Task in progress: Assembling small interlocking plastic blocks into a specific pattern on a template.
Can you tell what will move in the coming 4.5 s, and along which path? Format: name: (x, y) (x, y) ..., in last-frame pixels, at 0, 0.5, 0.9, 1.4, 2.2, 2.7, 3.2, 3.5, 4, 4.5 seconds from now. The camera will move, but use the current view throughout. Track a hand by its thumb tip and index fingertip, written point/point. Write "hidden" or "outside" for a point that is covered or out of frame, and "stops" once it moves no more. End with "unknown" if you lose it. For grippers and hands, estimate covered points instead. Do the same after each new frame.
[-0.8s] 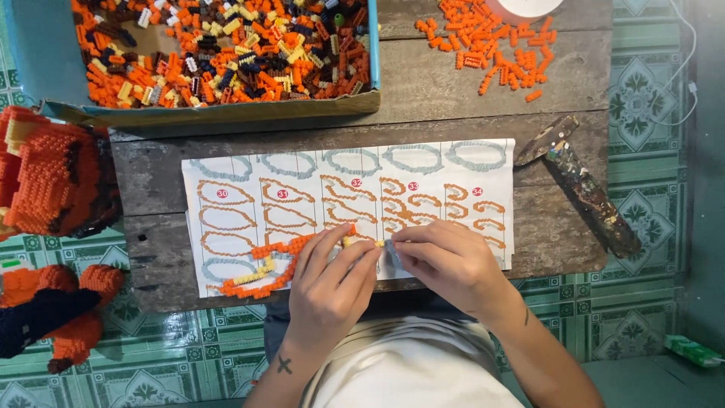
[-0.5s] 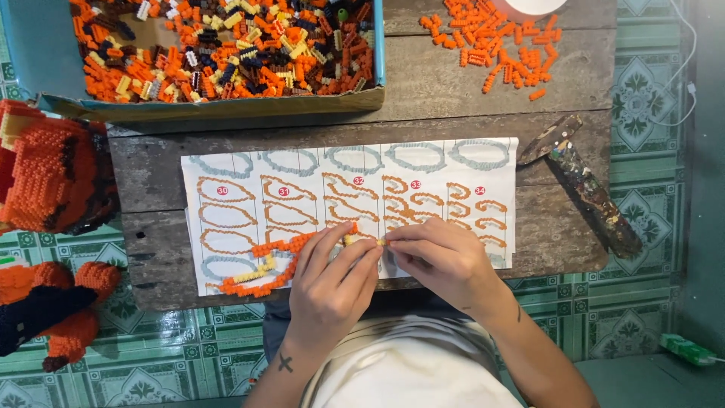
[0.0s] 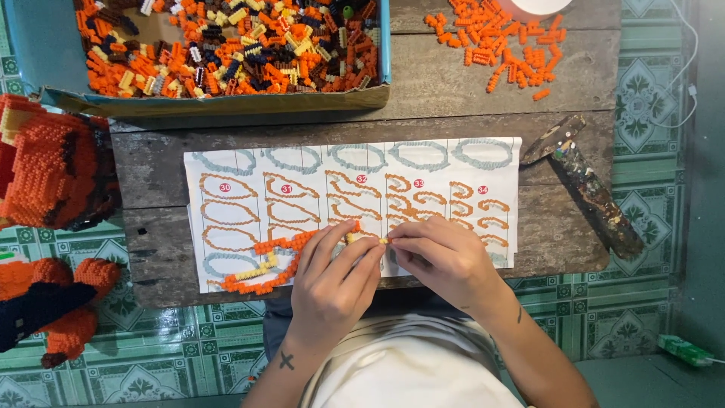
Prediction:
paint-spattered hammer: (581, 178) (581, 178) (581, 178) (581, 178) (581, 178) (581, 178) (581, 178) (572, 177) (447, 265) (428, 264)
left hand: (374, 251)/(380, 247) (373, 251)/(378, 248) (373, 250)/(378, 248) (374, 252)/(379, 249) (373, 260)/(375, 252) (373, 252)/(378, 250) (373, 251)/(388, 243) (378, 251)/(392, 245) (373, 252)/(374, 245) (378, 253)/(362, 248)
right hand: (394, 248)/(399, 245) (393, 246)/(399, 245) (393, 246)/(397, 246) (390, 248)/(398, 251) (396, 256)/(395, 269) (397, 254)/(395, 239) (556, 185)/(586, 146) (573, 189)/(585, 160) (451, 279)/(454, 249) (434, 277)/(432, 239)

